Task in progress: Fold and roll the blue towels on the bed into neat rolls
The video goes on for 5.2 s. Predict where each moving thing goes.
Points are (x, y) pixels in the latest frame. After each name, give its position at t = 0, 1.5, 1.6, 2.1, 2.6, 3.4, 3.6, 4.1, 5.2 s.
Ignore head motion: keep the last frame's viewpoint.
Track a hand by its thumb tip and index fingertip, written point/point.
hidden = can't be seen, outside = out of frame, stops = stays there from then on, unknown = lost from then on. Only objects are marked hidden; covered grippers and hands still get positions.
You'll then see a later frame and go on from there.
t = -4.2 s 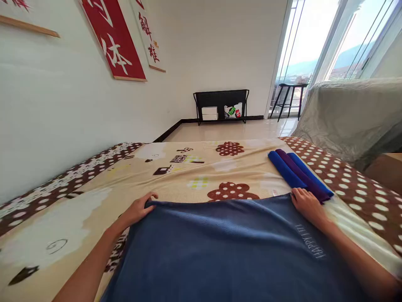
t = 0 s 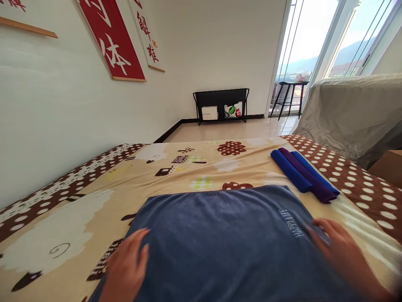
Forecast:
slate blue towel with HAPPY LIFE lettering: (225, 242) (221, 240) (221, 240) (221, 240) (220, 239) (222, 240) (219, 240) (211, 241) (214, 244)
left hand: (144, 246)/(149, 230) (227, 201)/(228, 191) (227, 201)/(228, 191) (227, 202)/(228, 191) (234, 206)/(235, 195) (228, 202)/(229, 192) (228, 202)/(229, 192) (229, 201)/(230, 191) outside
right hand: (310, 230)/(307, 223) (257, 206)/(252, 192) (253, 212)/(248, 197) (242, 291)/(222, 277) (246, 218)/(241, 202) (262, 241)/(251, 221) (276, 274)/(260, 245) (345, 290)/(335, 261) (274, 196)/(272, 185)

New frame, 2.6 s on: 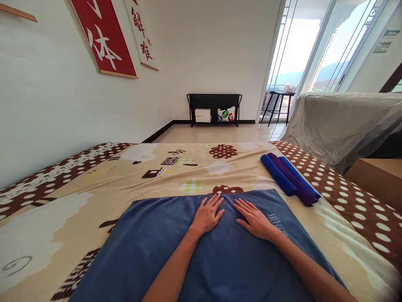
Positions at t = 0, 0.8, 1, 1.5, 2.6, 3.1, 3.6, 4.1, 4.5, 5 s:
slate blue towel with HAPPY LIFE lettering: (209, 246) (211, 247) (208, 247) (199, 248) (202, 251) (211, 247) (214, 248) (214, 245) (218, 242) (219, 244)
left hand: (224, 211)/(225, 199) (218, 207)/(219, 196) (218, 207)/(219, 196) (219, 206)/(221, 196) outside outside outside/(136, 281) unknown
right hand: (236, 223)/(232, 207) (251, 247)/(240, 226) (263, 280)/(249, 250) (326, 291)/(318, 263) (263, 200)/(261, 190) (253, 203)/(251, 192) (172, 221)/(170, 207) (141, 224)/(142, 209) (124, 264)/(130, 246) (147, 264)/(150, 242)

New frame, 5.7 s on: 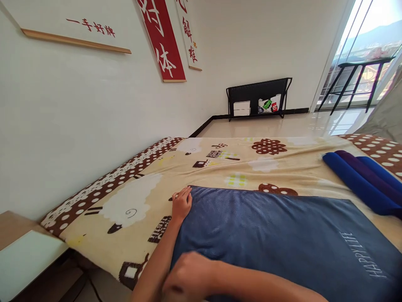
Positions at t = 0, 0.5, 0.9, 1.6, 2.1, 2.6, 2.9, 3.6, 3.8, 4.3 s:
left hand: (196, 197)/(194, 189) (195, 195)/(196, 188) (203, 198)/(203, 189) (244, 204)/(244, 193) (244, 204)/(244, 192) unknown
right hand: (169, 297)/(169, 289) (248, 256)/(236, 236) (316, 252)/(304, 227) (297, 207)/(290, 193) stops

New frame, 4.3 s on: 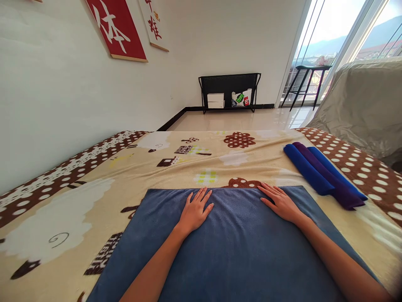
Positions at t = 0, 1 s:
slate blue towel with HAPPY LIFE lettering: (229, 240) (234, 250)
left hand: (213, 204)/(213, 192) (235, 202)/(234, 190)

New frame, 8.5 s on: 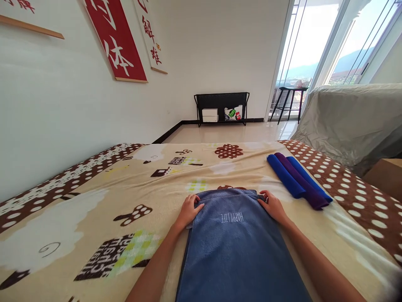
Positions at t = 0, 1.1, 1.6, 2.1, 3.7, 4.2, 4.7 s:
slate blue towel with HAPPY LIFE lettering: (236, 245) (234, 239) (233, 234) (233, 233) hidden (235, 237) (231, 238)
left hand: (204, 202)/(202, 198) (200, 193)/(198, 190) (203, 190)/(201, 188) (199, 186)/(198, 184) unknown
right hand: (257, 198)/(259, 195) (251, 191)/(254, 189) (250, 187)/(252, 186) (252, 185)/(256, 182) unknown

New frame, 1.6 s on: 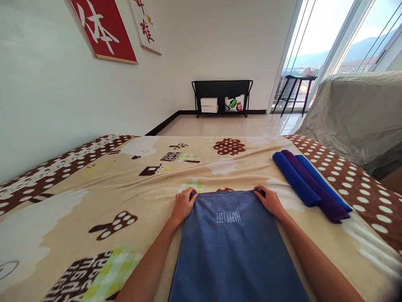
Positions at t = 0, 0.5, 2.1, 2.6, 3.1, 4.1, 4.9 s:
slate blue towel with HAPPY LIFE lettering: (232, 245) (233, 244) hidden (236, 255) (231, 255) (229, 247) (232, 245)

